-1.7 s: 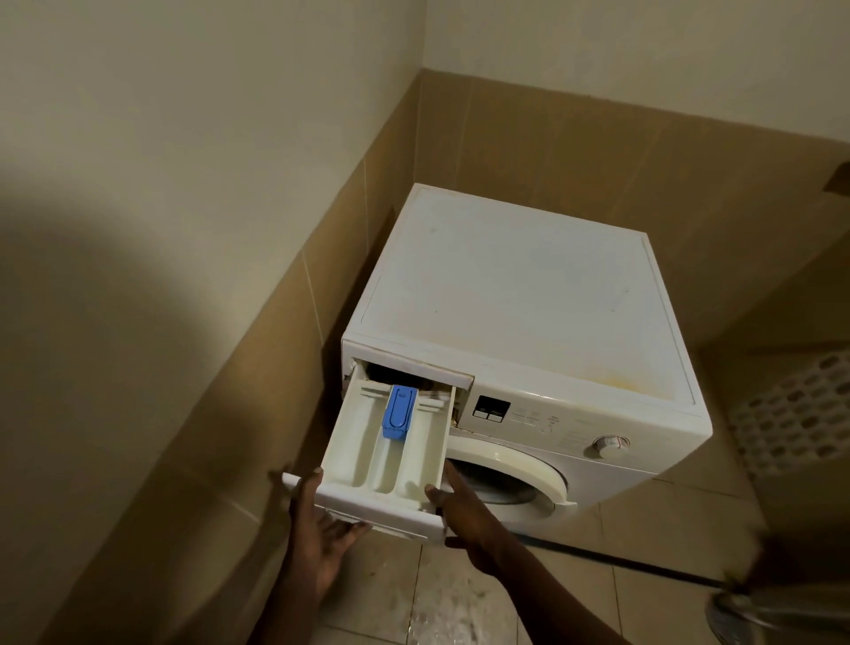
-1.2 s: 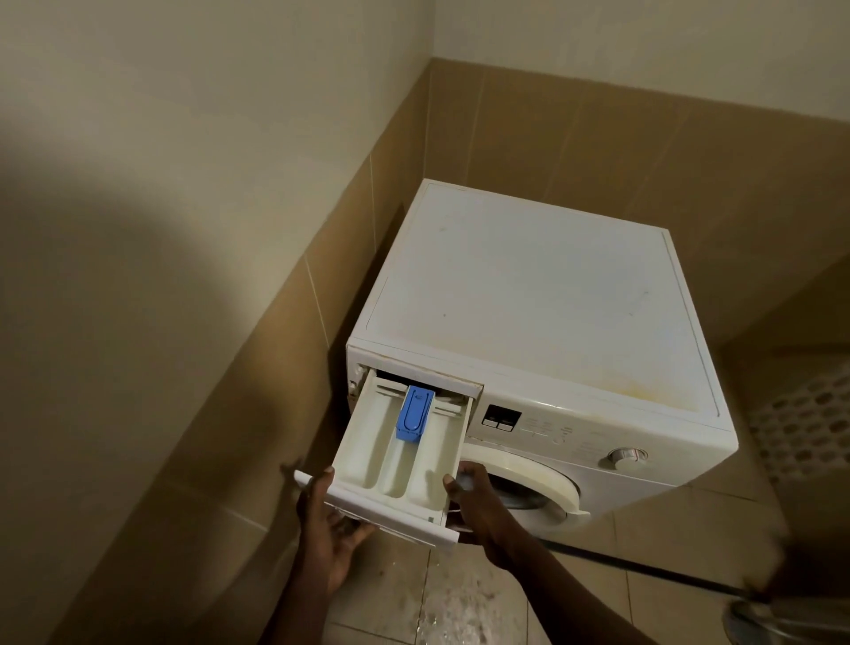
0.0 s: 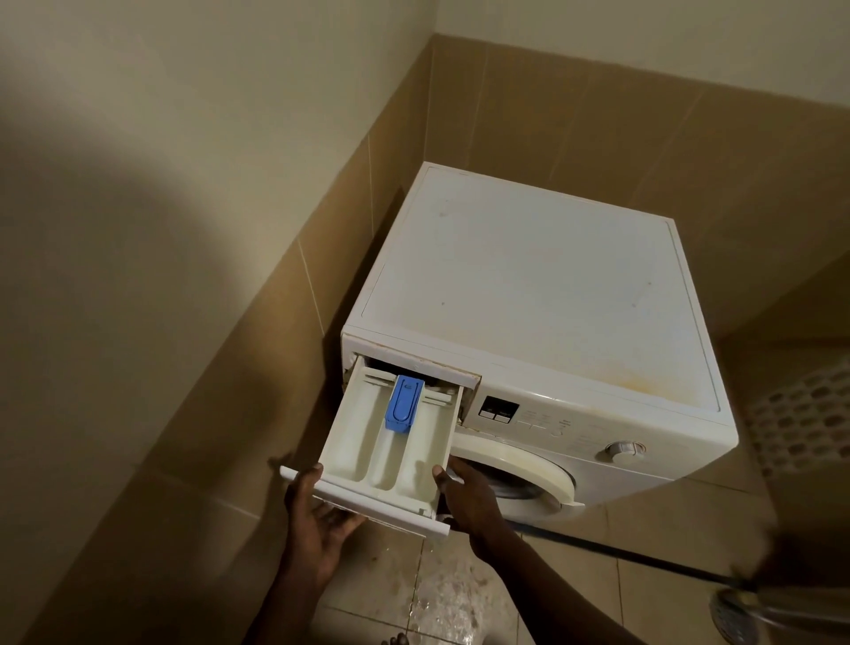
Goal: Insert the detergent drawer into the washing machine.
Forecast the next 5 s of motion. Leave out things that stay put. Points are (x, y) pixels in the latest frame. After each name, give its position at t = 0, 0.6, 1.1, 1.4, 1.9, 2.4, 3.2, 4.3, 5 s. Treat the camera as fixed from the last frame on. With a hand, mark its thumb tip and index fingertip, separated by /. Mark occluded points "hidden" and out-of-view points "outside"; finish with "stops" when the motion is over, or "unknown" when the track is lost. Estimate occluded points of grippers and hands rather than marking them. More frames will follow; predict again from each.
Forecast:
left hand: (320, 476)/(321, 471) (333, 466)/(319, 467) (323, 471)/(317, 471) (329, 470)/(327, 467) (313, 453)/(310, 450) (321, 464)/(318, 463) (315, 447)/(306, 451) (317, 460)/(313, 460) (312, 457)/(309, 458)
right hand: (438, 468)/(437, 457) (441, 461)/(435, 459) (439, 470)/(435, 465) (444, 469)/(441, 462) (430, 464)/(431, 461) (437, 458)/(437, 441) (430, 458)/(437, 433) (446, 451)/(458, 423) (442, 451)/(451, 427)

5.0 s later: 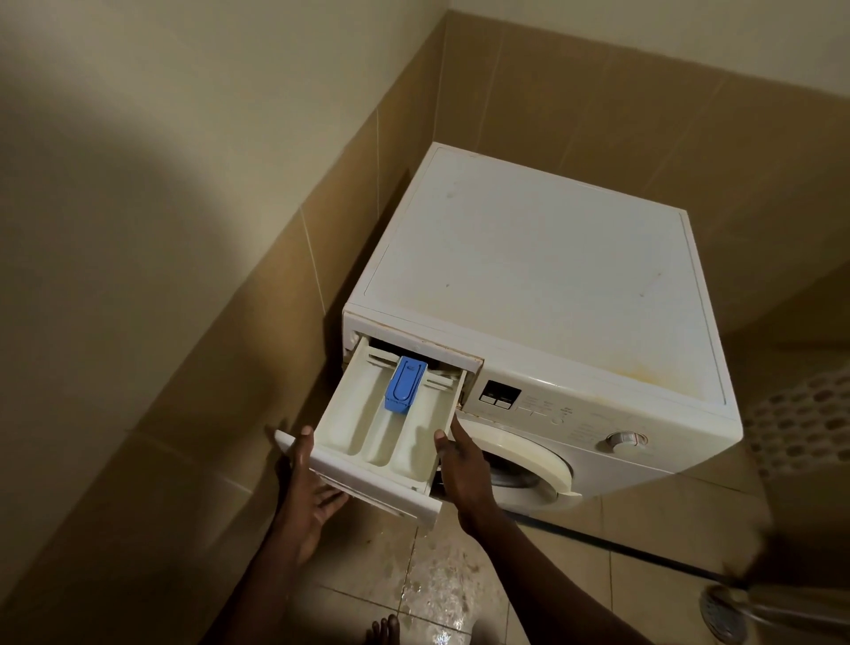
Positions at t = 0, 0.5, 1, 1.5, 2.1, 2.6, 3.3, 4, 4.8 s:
right hand: (441, 433)/(451, 410) (442, 435)/(447, 413) (444, 439)/(432, 445) (436, 433)/(424, 435) (442, 428)/(427, 428) (435, 428)/(424, 423) (437, 432)/(425, 429) (438, 431)/(428, 426) (441, 418)/(427, 420)

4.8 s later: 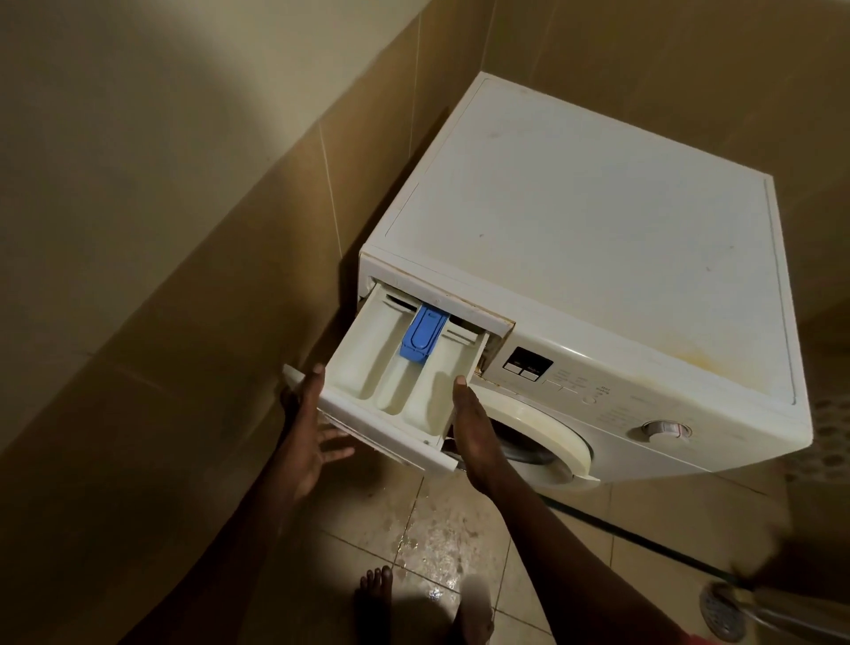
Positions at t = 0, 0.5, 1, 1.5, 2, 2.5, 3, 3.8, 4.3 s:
white detergent drawer with blue insert: (396, 379) (404, 376) (409, 352) (420, 336) (429, 313) (433, 319) (436, 314) (406, 365) (400, 377)
left hand: (320, 370)/(306, 370) (336, 361)/(315, 365) (395, 323)/(341, 329) (405, 317)/(358, 315) (427, 273)/(384, 296) (425, 281)/(412, 310) (445, 279)/(423, 294) (405, 375)/(391, 376) (399, 393)/(384, 392)
right hand: (458, 384)/(442, 384) (490, 370)/(490, 364) (442, 391)/(515, 288) (457, 366)/(505, 279) (470, 339)/(506, 290) (498, 276)/(516, 267) (533, 276)/(548, 264) (492, 316)/(479, 294) (475, 339)/(457, 326)

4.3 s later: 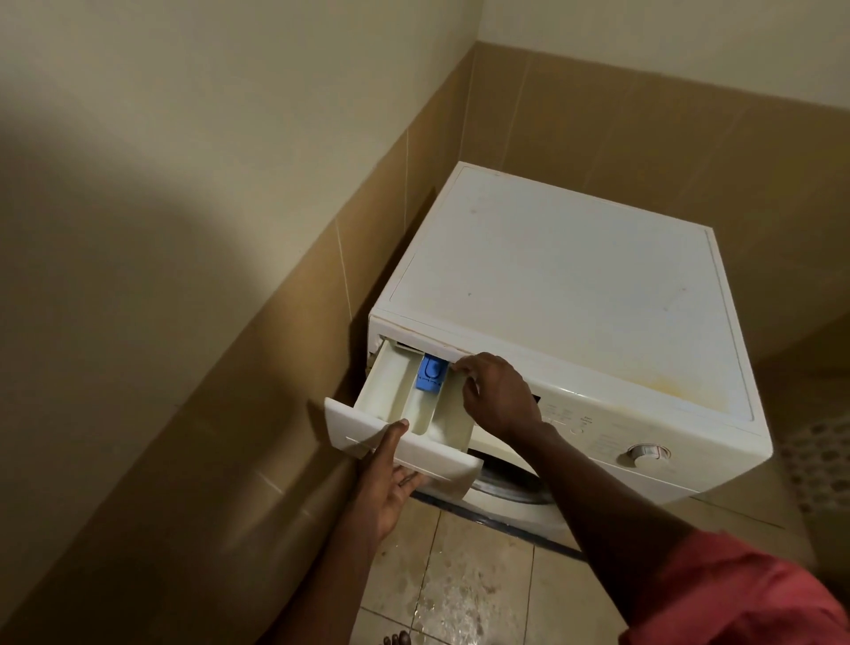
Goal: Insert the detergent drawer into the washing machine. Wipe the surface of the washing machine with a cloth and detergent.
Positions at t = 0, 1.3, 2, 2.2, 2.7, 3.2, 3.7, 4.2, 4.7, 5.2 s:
white detergent drawer with blue insert: (410, 418) (433, 367) (432, 368) (432, 368) hidden hidden hidden hidden hidden hidden
clear spray bottle with blue nozzle: hidden hidden hidden outside outside outside outside outside outside (497, 475)
black and white checkered cloth: hidden hidden hidden hidden outside outside outside outside outside (745, 436)
left hand: (410, 432)/(396, 434) (434, 341)/(429, 355) (434, 349)/(429, 376) (516, 393)/(522, 408) outside/(842, 639) outside outside outside outside/(833, 643) (548, 401)/(531, 409)
right hand: (472, 380)/(455, 371) (569, 371)/(553, 372) (594, 424)/(599, 395) (664, 473)/(672, 441) outside outside outside outside outside (717, 391)/(691, 373)

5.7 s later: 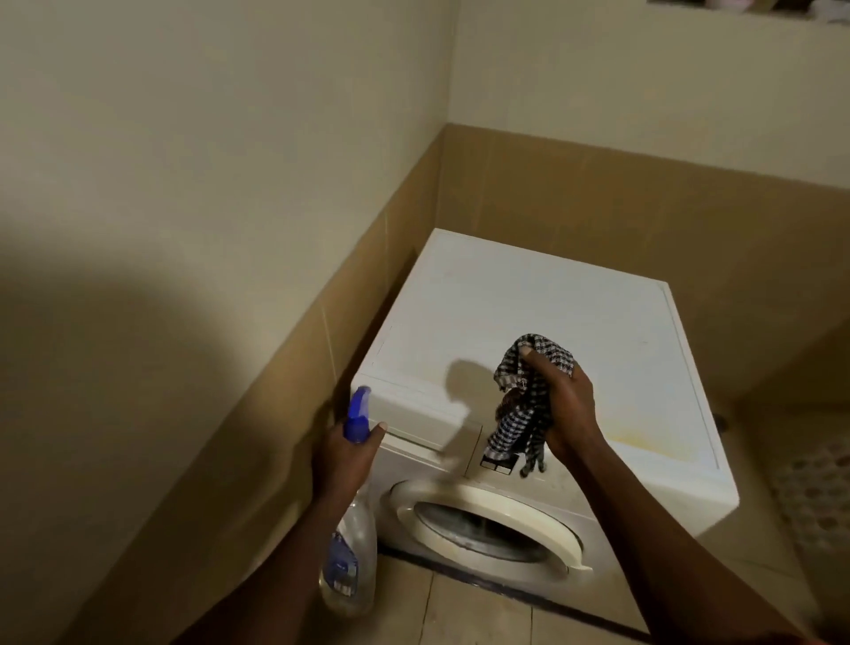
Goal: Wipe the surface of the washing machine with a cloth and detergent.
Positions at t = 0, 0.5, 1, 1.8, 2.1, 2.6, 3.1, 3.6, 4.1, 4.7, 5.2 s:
clear spray bottle with blue nozzle: (351, 512) (363, 495) (394, 519) (352, 467) (345, 471) (340, 471) (333, 480) (317, 484) (342, 505) (381, 521) (450, 524)
black and white checkered cloth: (527, 396) (525, 347) (512, 337) (438, 370) (438, 376) (401, 364) (380, 368) (392, 375) (428, 398) (521, 334) (587, 356)
left hand: (384, 427)/(368, 428) (401, 412)/(381, 410) (437, 452)/(424, 453) (368, 394)/(355, 401) (361, 401)/(351, 404) (357, 400)/(346, 402) (349, 408)/(340, 408) (338, 415)/(324, 411) (370, 428)/(359, 438) (424, 446)/(402, 451) (508, 465)/(487, 463)
right hand: (518, 355)/(524, 355) (517, 311)/(515, 315) (506, 292)/(487, 302) (405, 396)/(395, 379) (414, 406)/(399, 380) (379, 381)/(364, 362) (353, 386)/(337, 370) (376, 394)/(358, 376) (421, 418)/(394, 399) (521, 311)/(517, 310) (575, 336)/(579, 347)

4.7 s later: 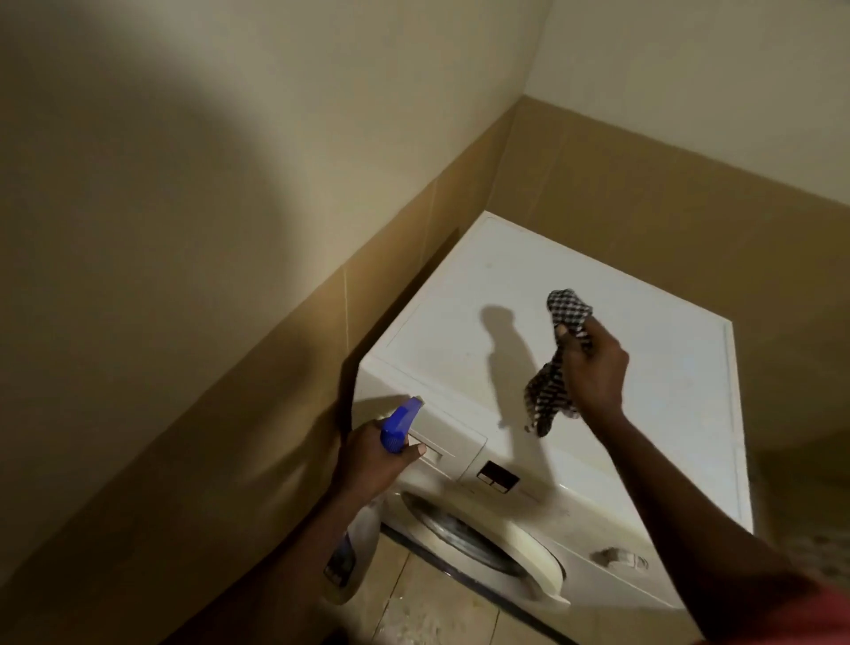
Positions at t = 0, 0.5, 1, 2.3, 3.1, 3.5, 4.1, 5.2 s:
clear spray bottle with blue nozzle: (365, 512) (439, 534) (448, 529) (375, 490) (329, 479) (369, 495) (454, 526) (621, 629)
black and white checkered cloth: (559, 362) (615, 401) (589, 459) (459, 389) (413, 367) (505, 412) (675, 446) outside
left hand: (425, 449)/(401, 448) (509, 490)/(487, 482) (507, 477)/(488, 472) (410, 436)/(392, 432) (364, 421)/(347, 408) (414, 443)/(402, 438) (514, 488)/(498, 485) (723, 625)/(695, 565)
right hand: (564, 330)/(559, 327) (619, 371)/(620, 383) (549, 472)/(540, 442) (425, 402)/(415, 378) (378, 382)/(366, 359) (471, 420)/(461, 397) (701, 423)/(692, 406) outside

